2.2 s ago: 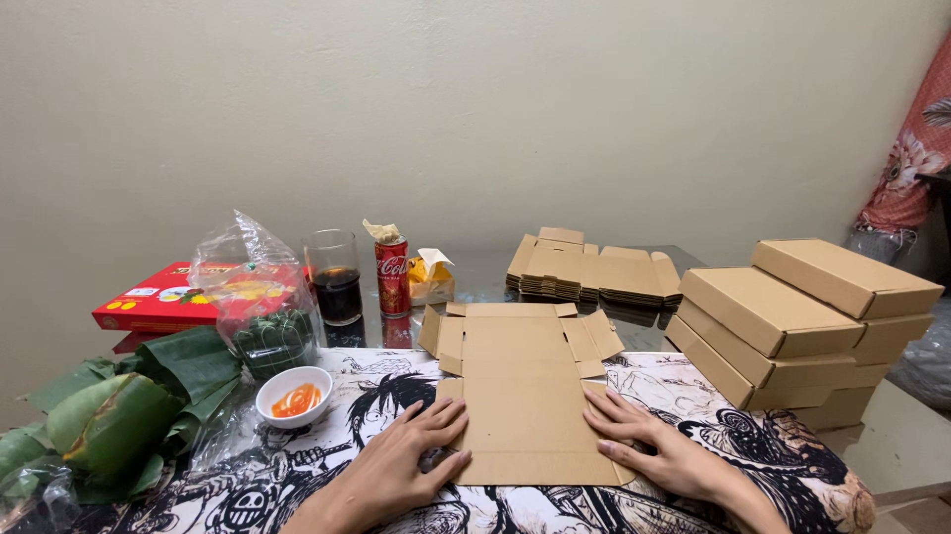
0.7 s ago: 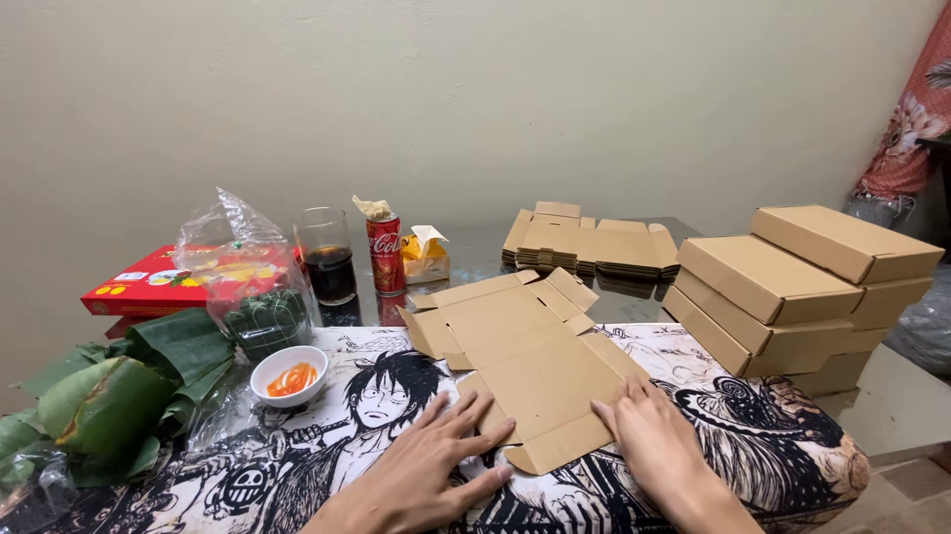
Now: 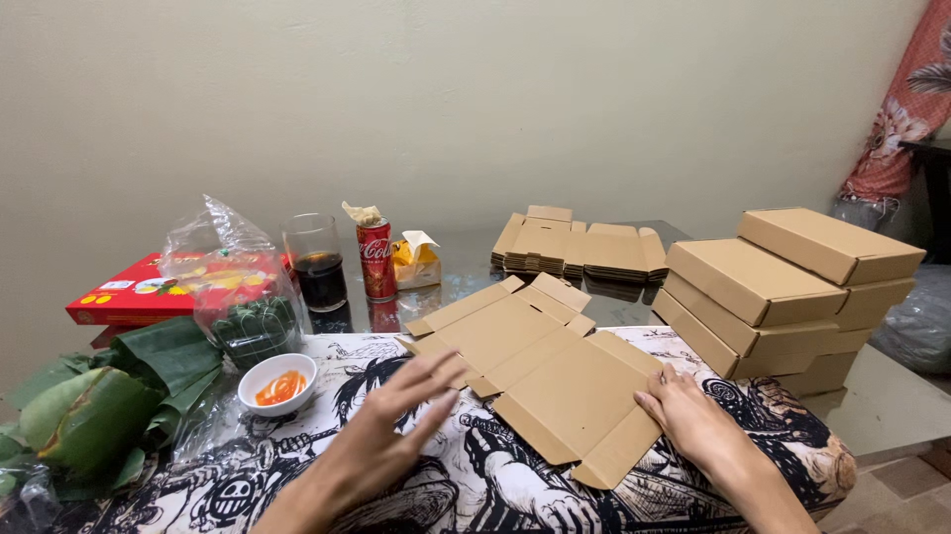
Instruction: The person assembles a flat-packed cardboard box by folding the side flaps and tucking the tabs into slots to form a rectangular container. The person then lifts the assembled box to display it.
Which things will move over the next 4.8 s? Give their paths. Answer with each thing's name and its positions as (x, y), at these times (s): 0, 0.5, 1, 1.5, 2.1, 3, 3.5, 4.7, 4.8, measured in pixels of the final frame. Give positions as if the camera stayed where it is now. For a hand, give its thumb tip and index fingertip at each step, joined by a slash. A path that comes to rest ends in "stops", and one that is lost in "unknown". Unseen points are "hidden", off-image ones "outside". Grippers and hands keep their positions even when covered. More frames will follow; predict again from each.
flat brown cardboard box blank: (532, 363) (534, 365) (526, 365) (518, 372) (529, 394) (523, 369) stops
left hand: (454, 407)/(467, 366) (430, 412)/(440, 372) (404, 416)/(430, 396) (392, 450)/(440, 442) (444, 404)/(441, 401) (489, 358)/(454, 333) (487, 359)/(453, 332) (523, 393)/(477, 338) (534, 412)/(481, 342)
right hand: (638, 396)/(645, 387) (650, 410)/(650, 388) (645, 401)/(641, 380) (632, 384)/(636, 359) (616, 388)/(606, 345) (603, 347)/(606, 352) (568, 375)/(586, 340) (539, 377)/(537, 348) (553, 362)/(557, 336)

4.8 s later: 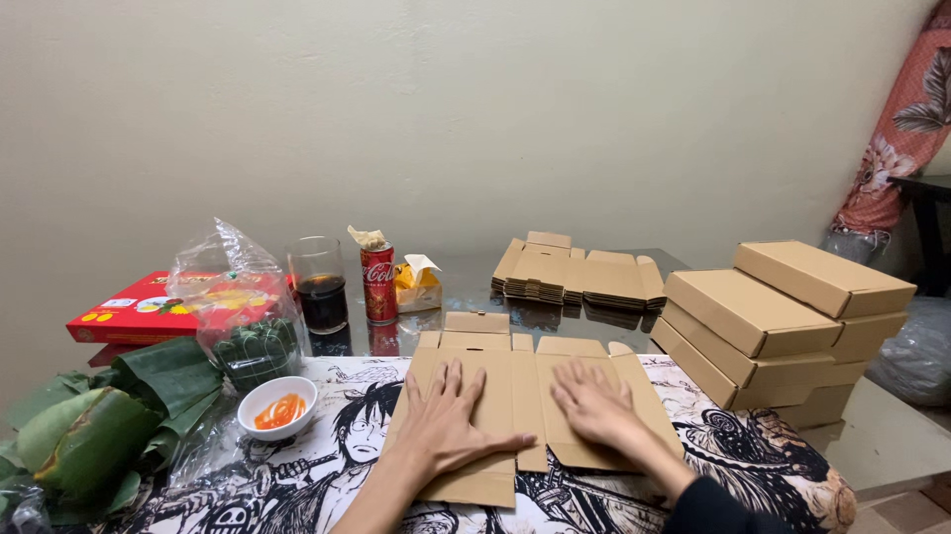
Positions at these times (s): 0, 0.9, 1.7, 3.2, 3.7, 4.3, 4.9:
flat brown cardboard box blank: (526, 398) (531, 404) (536, 412) stops
left hand: (533, 439)/(481, 366) (523, 433)/(487, 384) (471, 369)/(457, 364) (471, 374)/(460, 351) (461, 371)/(450, 381) (475, 377)/(451, 363) (472, 373)/(454, 360)
right hand: (551, 388)/(555, 362) (497, 364)/(510, 341) (475, 391)/(476, 364) (486, 389)/(502, 362) (497, 387)/(516, 362) (500, 384)/(519, 374) (590, 384)/(579, 358)

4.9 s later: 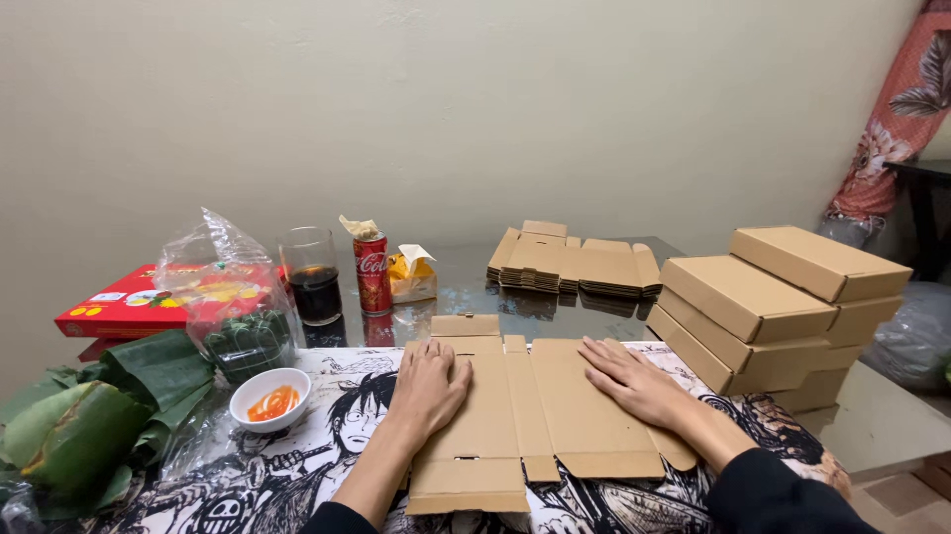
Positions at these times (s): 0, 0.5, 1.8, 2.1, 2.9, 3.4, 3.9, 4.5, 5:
flat brown cardboard box blank: (532, 400) (531, 402) (529, 401) (529, 400) (531, 402) (529, 401) (531, 407) (535, 360) (530, 374)
left hand: (468, 363)/(450, 351) (469, 363)/(452, 352) (452, 355)/(457, 378) (458, 366)/(456, 380) (466, 367)/(470, 364) (399, 401)/(419, 391) (384, 419)/(413, 398) (379, 350)/(360, 346) (418, 437)/(398, 370)
right hand: (588, 372)/(576, 346) (588, 372)/(578, 349) (610, 356)/(602, 363) (611, 358)/(606, 363) (618, 356)/(608, 353) (658, 392)/(638, 369) (669, 380)/(652, 359) (692, 322)/(680, 327) (648, 369)/(652, 353)

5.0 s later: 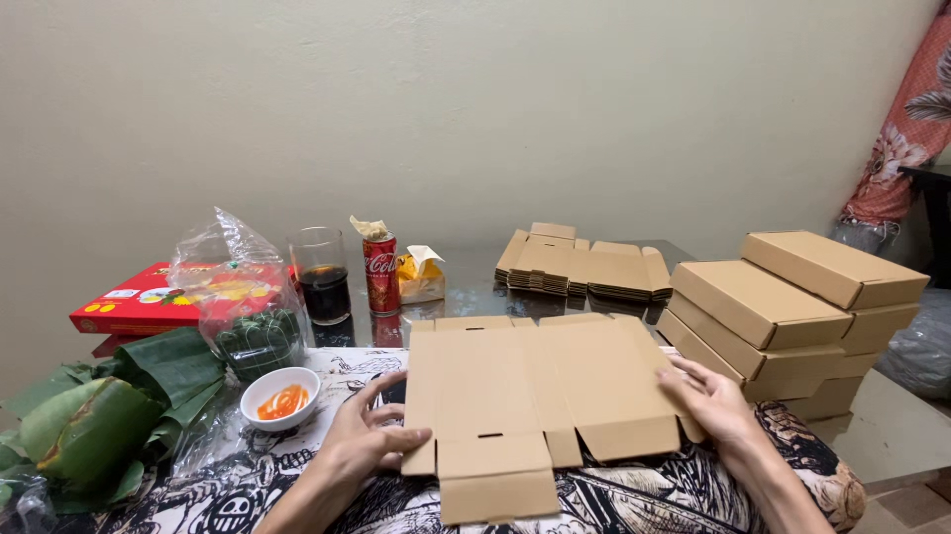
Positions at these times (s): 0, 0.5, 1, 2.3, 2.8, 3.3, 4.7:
left hand: (427, 439)/(407, 372) (436, 427)/(417, 384) (436, 431)/(440, 416) (449, 442)/(436, 403) stops
right hand: (659, 375)/(663, 359) (643, 391)/(639, 383) (655, 390)/(658, 397) (658, 391)/(661, 403) (656, 390)/(659, 397) (652, 392)/(658, 407) (649, 393)/(650, 403)

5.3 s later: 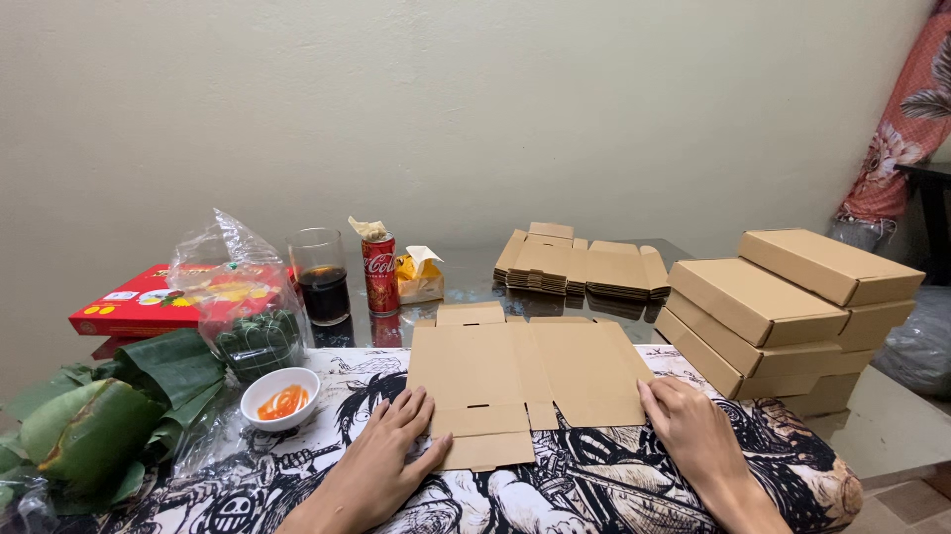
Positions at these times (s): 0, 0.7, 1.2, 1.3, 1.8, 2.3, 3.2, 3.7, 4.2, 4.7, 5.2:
right hand: (640, 391)/(645, 403) (652, 388)/(654, 402) (645, 391)/(645, 398) (641, 395)/(641, 391) (633, 401)/(633, 396) (629, 399)/(630, 397) (623, 398)/(625, 404) (629, 402)/(629, 399) (627, 401)/(626, 400) (626, 400)/(627, 402) (625, 399)/(630, 407)

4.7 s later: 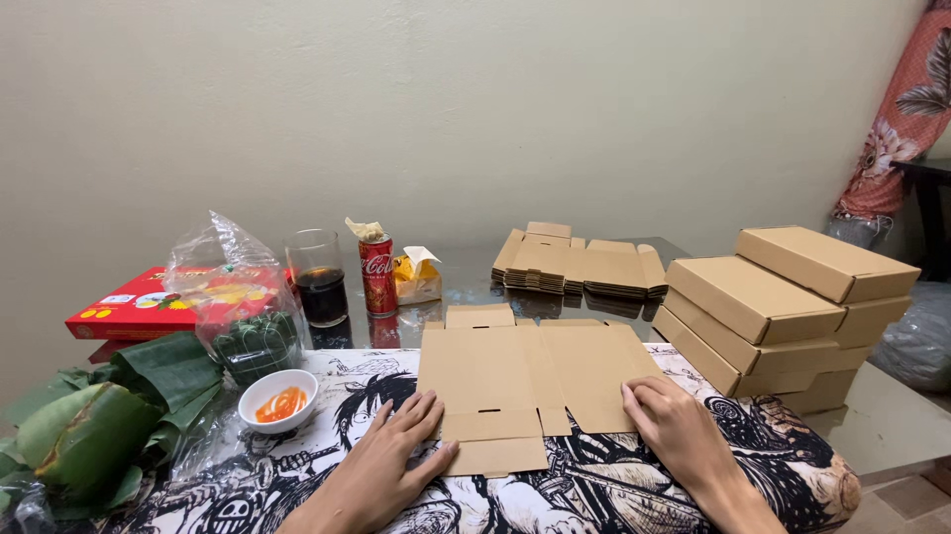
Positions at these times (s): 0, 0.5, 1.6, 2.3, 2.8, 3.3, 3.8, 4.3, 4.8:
right hand: (624, 399)/(626, 400) (623, 397)/(628, 406) (612, 402)/(610, 406) (606, 406)/(605, 398) (604, 405)/(605, 408) (599, 409)/(597, 400) (593, 410)/(599, 408) (586, 412)/(590, 412) (588, 411)/(590, 413)

